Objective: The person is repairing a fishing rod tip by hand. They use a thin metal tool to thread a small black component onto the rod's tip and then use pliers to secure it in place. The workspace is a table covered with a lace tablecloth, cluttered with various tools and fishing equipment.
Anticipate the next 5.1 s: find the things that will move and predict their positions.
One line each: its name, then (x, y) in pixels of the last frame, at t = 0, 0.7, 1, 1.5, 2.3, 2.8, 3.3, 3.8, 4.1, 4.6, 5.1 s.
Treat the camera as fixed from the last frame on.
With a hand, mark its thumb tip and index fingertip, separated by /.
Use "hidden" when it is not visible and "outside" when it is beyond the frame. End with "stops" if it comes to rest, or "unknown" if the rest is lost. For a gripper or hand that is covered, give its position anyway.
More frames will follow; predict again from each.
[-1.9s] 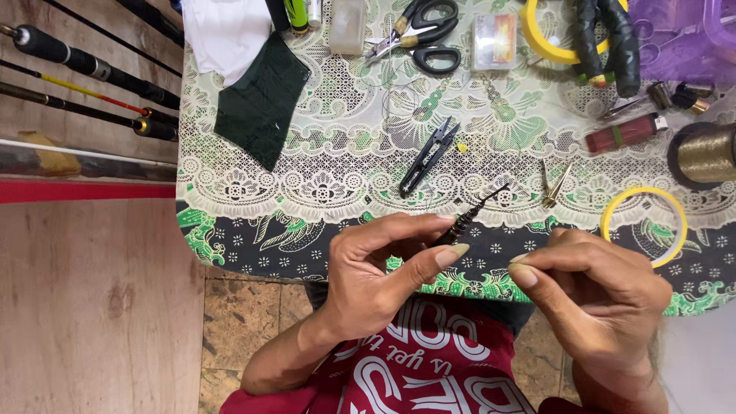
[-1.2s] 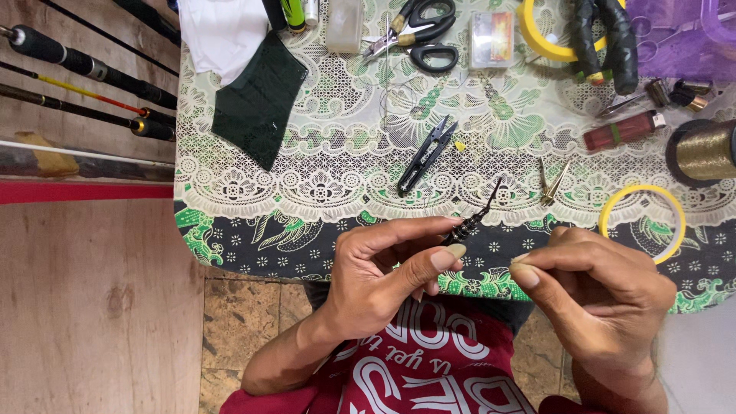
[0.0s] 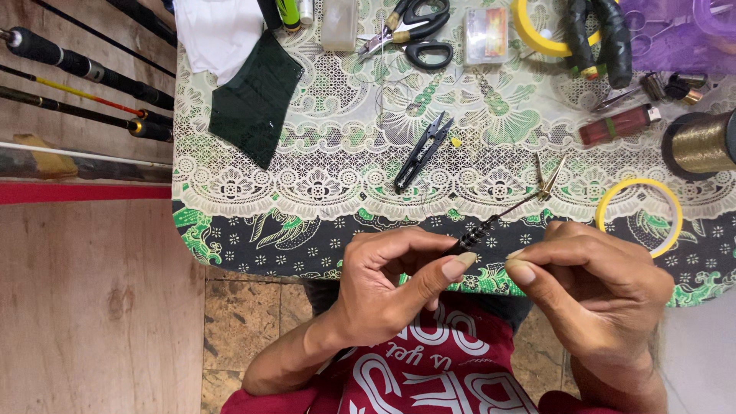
black fishing rod tip section: (469, 239) (475, 231) (476, 224) (473, 219) (471, 217) (473, 222) (475, 226) (472, 224) (471, 227) (474, 234) (473, 238)
thin metal needle: (499, 260) (498, 253) (497, 255) (494, 248) (487, 251) (493, 248) (493, 247) (488, 254) (490, 252) (492, 253) (497, 251)
left hand: (460, 265)/(457, 251) (467, 253)/(460, 233) (466, 245)/(465, 227) (464, 244)/(460, 221) (460, 244)/(456, 220) (462, 253)/(461, 220) (457, 249)/(467, 218) (461, 249)/(466, 218) (457, 250)/(466, 220) (455, 256)/(470, 222) (471, 269)/(472, 225)

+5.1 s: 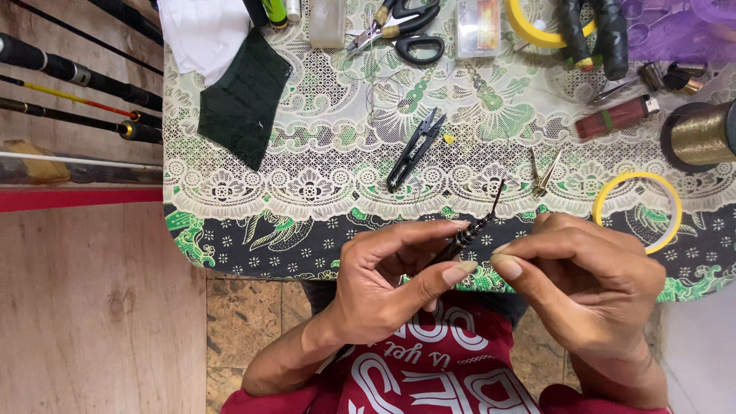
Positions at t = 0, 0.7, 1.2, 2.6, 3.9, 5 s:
black fishing rod tip section: (462, 239) (466, 241) (466, 242) (419, 216) (399, 204) (395, 205)
thin metal needle: (488, 252) (486, 251) (488, 242) (406, 115) (290, 116) (271, 127)
left hand: (460, 272)/(461, 226) (453, 263)/(466, 233) (482, 265)/(476, 239) (433, 227)/(434, 210) (408, 212)/(413, 194) (404, 213)/(409, 197)
right hand: (494, 254)/(505, 258) (492, 253)/(503, 257) (494, 253)/(500, 251) (423, 119)/(432, 119) (306, 116)/(316, 126) (286, 123)/(297, 131)

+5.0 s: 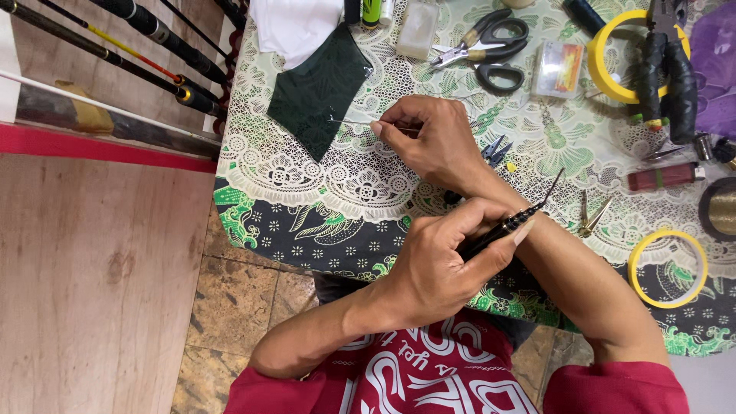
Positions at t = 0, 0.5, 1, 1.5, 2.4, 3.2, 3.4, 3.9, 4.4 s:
black fishing rod tip section: (505, 227) (508, 229) (509, 238) (514, 242) (514, 242) (517, 249) stops
thin metal needle: (360, 123) (505, 151) (566, 281) (569, 277) (570, 279) (483, 155) (407, 131) (365, 128) (365, 128)
left hand: (518, 236)/(517, 221) (522, 243)/(517, 227) (518, 251)/(515, 233) (528, 258)/(520, 233) (526, 257)/(518, 236) (535, 261)/(529, 242) (530, 263)/(530, 238) (530, 263)/(526, 244) (531, 266)/(530, 245)
right hand: (377, 123)/(383, 132) (528, 166)/(531, 170) (598, 296)/(612, 297) (587, 283)/(602, 287) (592, 286)/(606, 292) (500, 165)/(503, 168) (426, 138)/(429, 144) (382, 129)/(388, 138) (379, 129)/(385, 137)

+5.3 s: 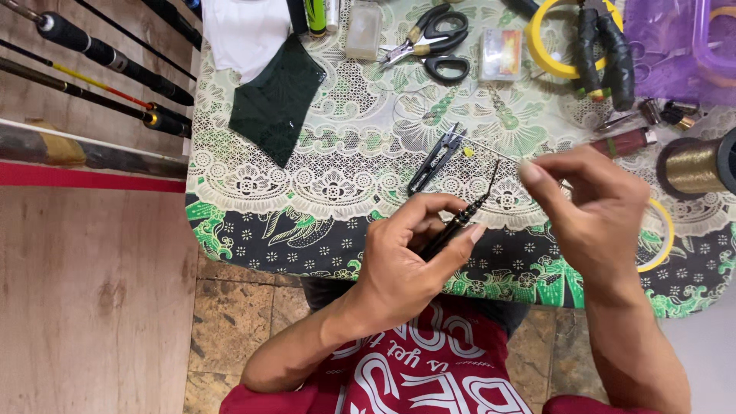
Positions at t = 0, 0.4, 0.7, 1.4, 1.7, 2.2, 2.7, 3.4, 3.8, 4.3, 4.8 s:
black fishing rod tip section: (457, 222) (464, 227) (471, 227) (474, 228) (473, 229) (473, 231) (476, 230) (479, 231) (475, 227) (475, 225) (465, 216)
thin metal needle: (500, 154) (570, 243) (545, 272) (534, 266) (534, 265) (534, 267) (541, 268) (535, 268) (550, 258) (464, 141) (400, 55)
left hand: (476, 234)/(467, 210) (473, 241)/(455, 203) (481, 246)/(455, 205) (485, 245)/(458, 203) (485, 246)/(457, 204) (487, 247)/(458, 205) (484, 249)/(453, 201) (484, 250)/(456, 202) (482, 245)/(453, 200) (481, 246)/(458, 197) (465, 234)/(441, 192)
right hand: (523, 167)/(528, 171) (593, 258)/(600, 258) (569, 290)/(581, 286) (548, 281)/(562, 278) (547, 280)/(563, 275) (548, 281)/(563, 278) (559, 284)/(572, 280) (549, 282)/(562, 279) (573, 271)/(581, 276) (472, 118)/(482, 128) (404, 87)/(415, 103)

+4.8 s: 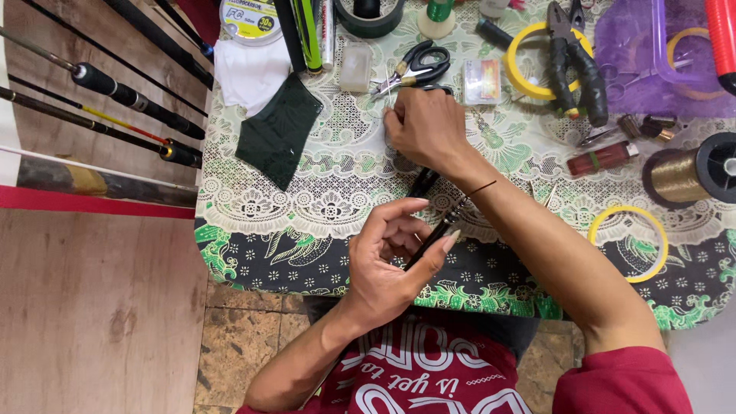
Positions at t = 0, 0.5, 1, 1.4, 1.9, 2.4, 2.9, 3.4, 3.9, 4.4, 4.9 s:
black fishing rod tip section: (444, 224) (448, 227) (481, 243) (493, 251) (499, 242) (499, 247) (503, 246) stops
metal nail clipper: (543, 195) (543, 195) (543, 195) (548, 222) (575, 201) (606, 194) (572, 277) (543, 281) stops
left hand: (445, 240)/(421, 202) (456, 245)/(431, 207) (485, 262)/(464, 227) (513, 275)/(479, 243) (487, 256)/(479, 247) (483, 264)/(486, 262) (491, 270)/(495, 263) (495, 271)/(499, 264) (497, 272)/(500, 263) stops
right hand: (391, 114)/(403, 128) (510, 111)/(526, 126) (536, 202)/(553, 198) (536, 197)/(558, 204) (571, 180)/(583, 195) (606, 198)/(602, 198) (577, 303)/(640, 263) (527, 308)/(582, 289) (525, 305)/(573, 285) stops

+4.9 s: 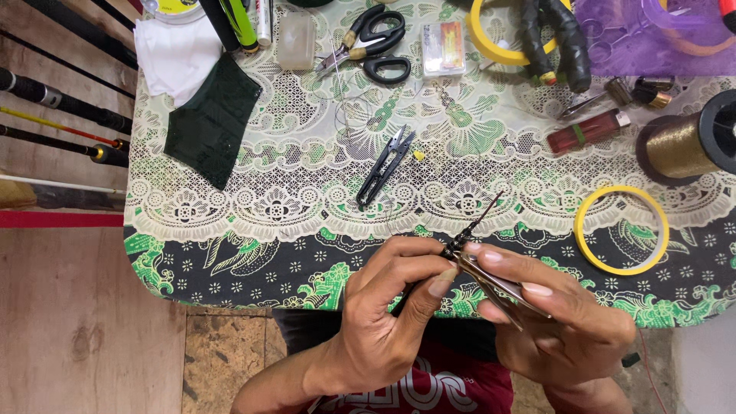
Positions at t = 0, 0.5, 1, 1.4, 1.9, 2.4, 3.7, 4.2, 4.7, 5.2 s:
metal nail clipper: (498, 287) (499, 288) (570, 276) (570, 277) (560, 275) (554, 277) (551, 279) (549, 278) (517, 284) (484, 294)
left hand: (440, 279)/(450, 266) (442, 280)/(454, 268) (437, 276)/(445, 272) (413, 249)/(416, 248) (455, 272)/(423, 240) (429, 266)/(435, 255) (434, 268)/(442, 257) (443, 278)/(438, 248) (419, 262)/(425, 256) (423, 271)/(434, 264)
right hand: (486, 311)/(534, 292) (489, 308)/(532, 288) (556, 302)/(633, 290) (559, 302)/(633, 291) (548, 303)/(614, 283) (543, 306)/(607, 287) (542, 307)/(604, 290) (541, 306)/(600, 288) (504, 318)/(568, 291) (464, 319)/(524, 306)

